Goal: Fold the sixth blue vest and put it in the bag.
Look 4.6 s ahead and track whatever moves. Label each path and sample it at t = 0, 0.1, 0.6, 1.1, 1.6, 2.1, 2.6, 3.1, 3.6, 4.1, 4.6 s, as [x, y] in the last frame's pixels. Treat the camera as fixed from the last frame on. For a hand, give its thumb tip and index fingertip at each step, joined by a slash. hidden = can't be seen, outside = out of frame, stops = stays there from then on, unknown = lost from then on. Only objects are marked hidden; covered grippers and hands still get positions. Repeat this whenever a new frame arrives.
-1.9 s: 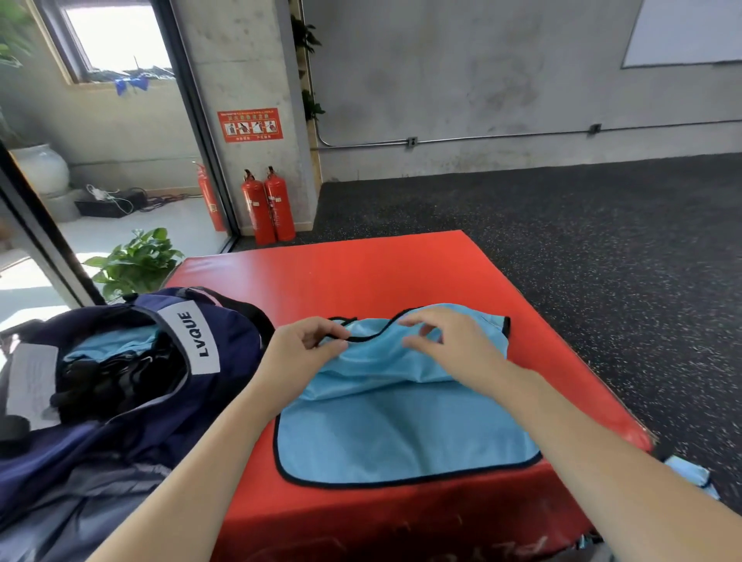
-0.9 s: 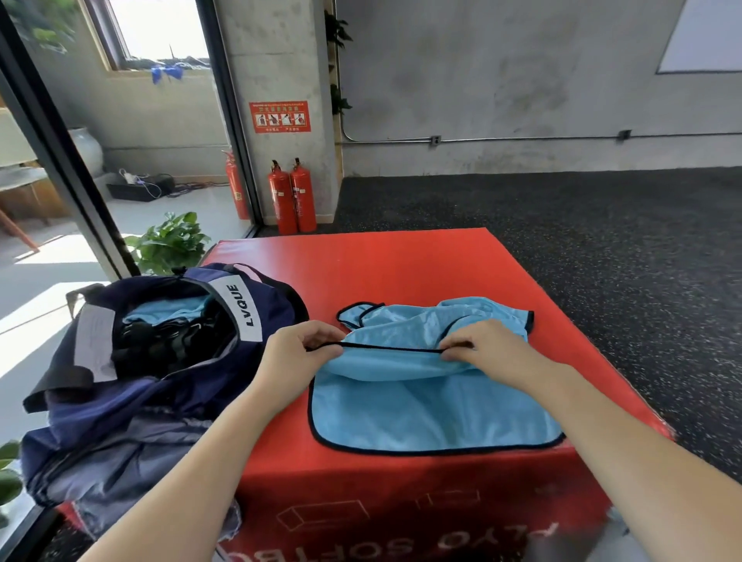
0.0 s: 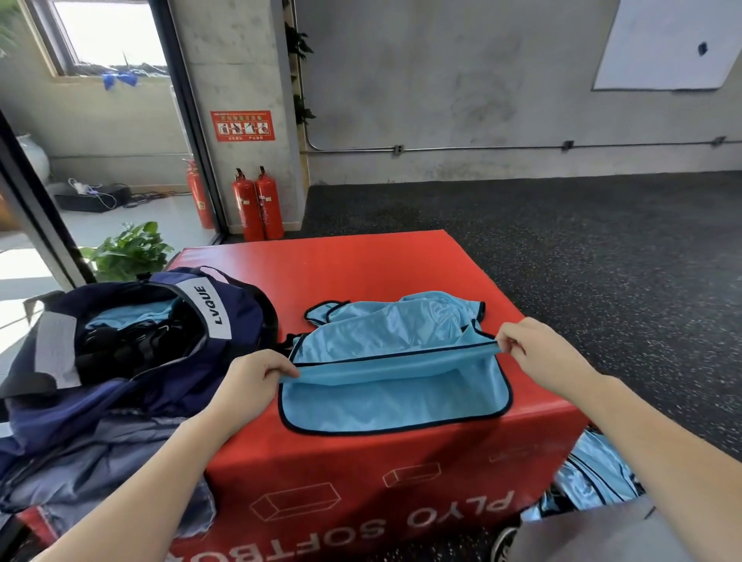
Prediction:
light blue vest with black trim: [397, 362] [398, 363] [395, 362] [394, 355] [398, 339] [415, 229] [433, 167] [406, 230] [379, 302] [384, 299] [384, 245]
left hand: [264, 376]/[296, 376] [266, 380]/[295, 381] [303, 426]/[307, 413] [323, 432]/[304, 408] [285, 362]/[296, 352] [248, 52]/[247, 49] outside outside [244, 183]/[260, 176] [265, 190]/[256, 193] [283, 118]/[281, 119]
right hand: [516, 348]/[505, 356] [515, 353]/[499, 364] [491, 427]/[485, 401] [496, 398]/[500, 404] [507, 355]/[499, 350] [618, 68]/[611, 75] outside outside [503, 190]/[500, 181] [488, 183]/[494, 189] [471, 117]/[473, 120]

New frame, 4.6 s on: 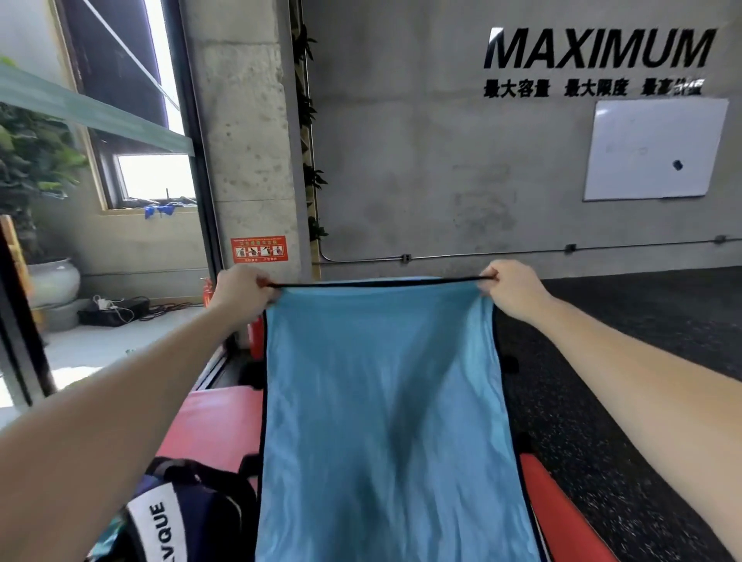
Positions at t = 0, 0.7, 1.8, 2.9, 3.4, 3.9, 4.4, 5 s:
light blue vest with black trim: [388, 435] [370, 350] outside outside outside outside outside outside
left hand: [277, 293]/[276, 294] [221, 345]/[226, 339] outside [366, 539]/[370, 525] [293, 527]/[300, 509] [300, 507]/[302, 487] [283, 496]/[294, 485] [320, 555]/[320, 538]
right hand: [478, 282]/[480, 286] [507, 322]/[512, 322] outside [494, 498]/[500, 493] [427, 510]/[444, 495] [318, 511]/[321, 514] [327, 507]/[326, 499] [376, 545]/[380, 529]

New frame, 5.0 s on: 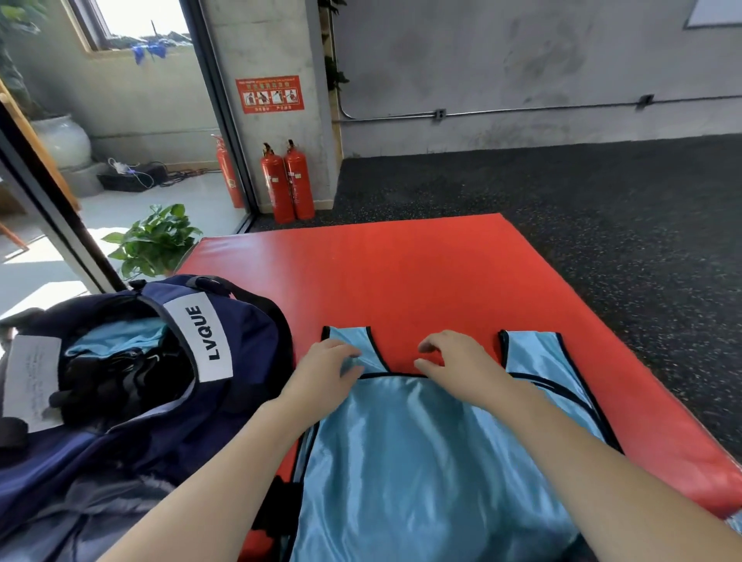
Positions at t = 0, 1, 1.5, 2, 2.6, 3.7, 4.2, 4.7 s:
light blue vest with black trim: [438, 454] [459, 473] [459, 472] [457, 476] [458, 438] [459, 427] [467, 429] [465, 441]
left hand: [360, 365]/[358, 353] [325, 387]/[338, 378] [335, 392]/[341, 378] [342, 392]/[336, 393] [332, 335]/[333, 330] [332, 338]/[334, 327] [414, 419]/[396, 380] [404, 452]/[379, 391]
right hand: [415, 358]/[419, 348] [561, 403]/[547, 388] [547, 396]/[541, 388] [554, 397]/[563, 402] [553, 339]/[553, 339] [549, 335]/[548, 332] [561, 389]/[572, 348] [544, 391]/[544, 368]

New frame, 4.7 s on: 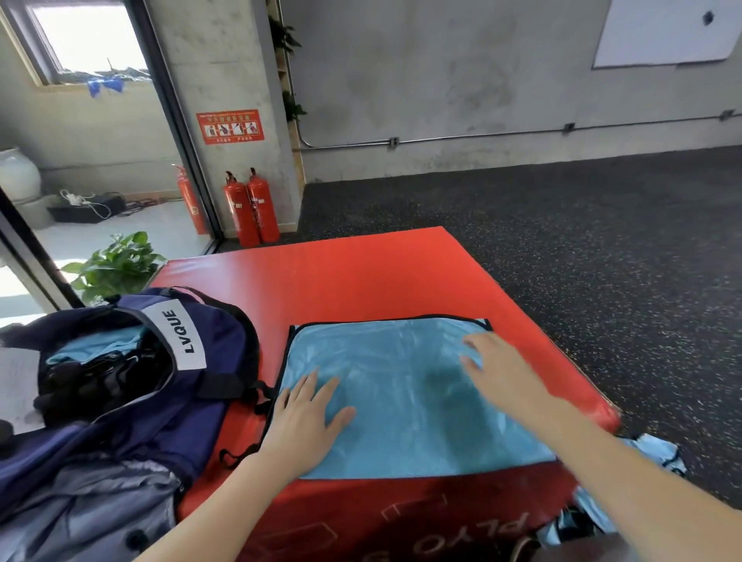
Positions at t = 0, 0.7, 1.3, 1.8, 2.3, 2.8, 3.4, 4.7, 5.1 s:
light blue vest with black trim: [403, 396] [403, 396] [399, 398] [409, 352] [407, 337] [411, 334] [384, 375] [379, 402] [384, 414]
left hand: [349, 409]/[333, 373] [335, 438]/[313, 405] [347, 478]/[314, 431] [340, 349]/[320, 332] [361, 334]/[352, 322] [447, 417]/[441, 410] [331, 469]/[331, 460] [299, 446]/[295, 451] [292, 378]/[290, 382]
right hand: [462, 357]/[462, 341] [468, 398]/[475, 366] [440, 406]/[447, 369] [439, 375]/[450, 347] [436, 367]/[445, 356] [473, 386]/[483, 385] [459, 436]/[451, 400] [474, 427]/[474, 434] [446, 361]/[441, 363]

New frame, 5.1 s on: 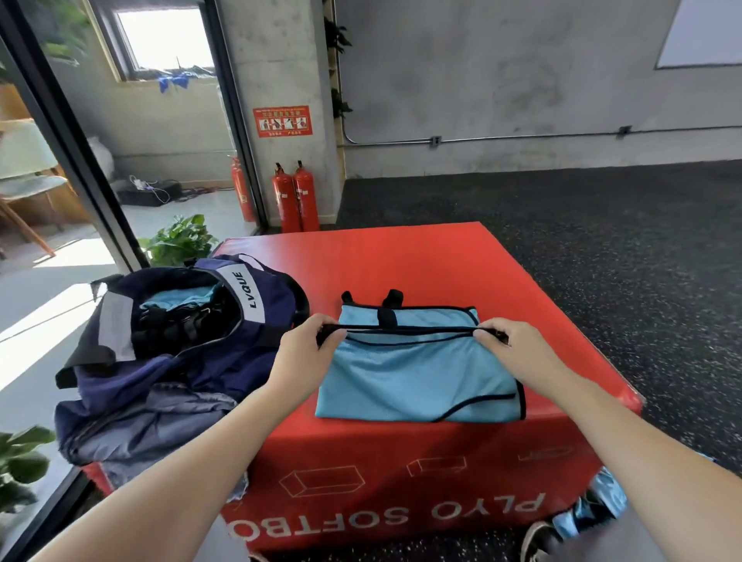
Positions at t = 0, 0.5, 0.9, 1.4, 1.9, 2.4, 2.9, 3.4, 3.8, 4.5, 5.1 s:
light blue vest with black trim: [417, 369] [417, 349] [416, 353] [405, 350] [405, 351] [411, 359] [401, 357] [394, 344] [400, 360] [406, 357] [402, 348]
left hand: [340, 333]/[339, 334] [353, 305]/[353, 297] [351, 310]/[342, 300] [366, 306]/[361, 301] [359, 303]/[358, 302] [402, 313]/[389, 305] [424, 327]/[419, 308] [395, 401]/[391, 397] [355, 435]/[364, 419] [353, 372]/[356, 375] [351, 321]/[350, 322]
right hand: [475, 333]/[471, 334] [457, 301]/[456, 304] [449, 311]/[453, 304] [388, 321]/[388, 318] [416, 306]/[412, 303] [446, 326]/[452, 323] [449, 361]/[451, 351] [446, 383]/[445, 376] [451, 428]/[439, 400] [460, 378]/[468, 378] [420, 315]/[433, 323]

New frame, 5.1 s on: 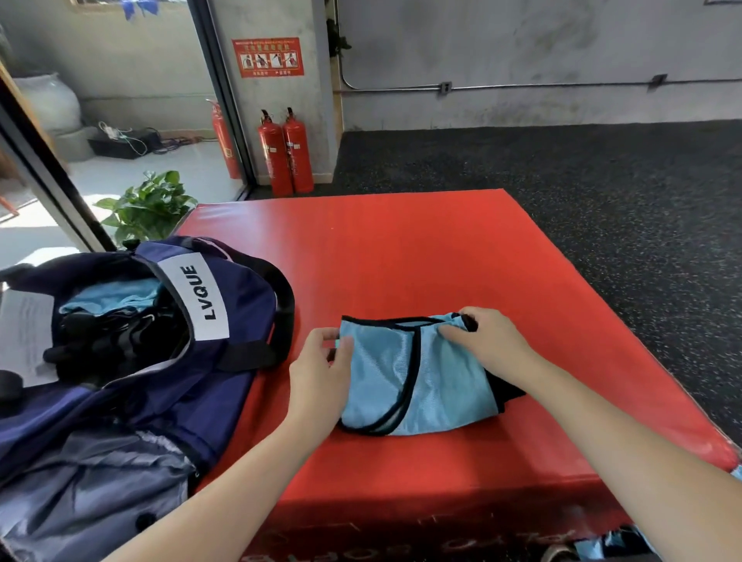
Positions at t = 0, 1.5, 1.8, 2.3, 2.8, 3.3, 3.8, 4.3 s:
light blue vest with black trim: [415, 374] [412, 379] [433, 357] [438, 354] [437, 350] [436, 383] stops
left hand: [347, 337]/[346, 336] [358, 355]/[372, 359] [394, 392]/[398, 382] [391, 395]/[397, 394] [401, 390]/[396, 388] [420, 377]/[415, 379] [405, 358]/[406, 341] [389, 360]/[399, 336]
right hand: [439, 326]/[457, 339] [427, 380]/[445, 387] [452, 355]/[460, 338] [416, 422]/[423, 410] [425, 417]/[436, 399] [477, 406]/[486, 398] [462, 359]/[472, 363] [462, 346]/[481, 362]

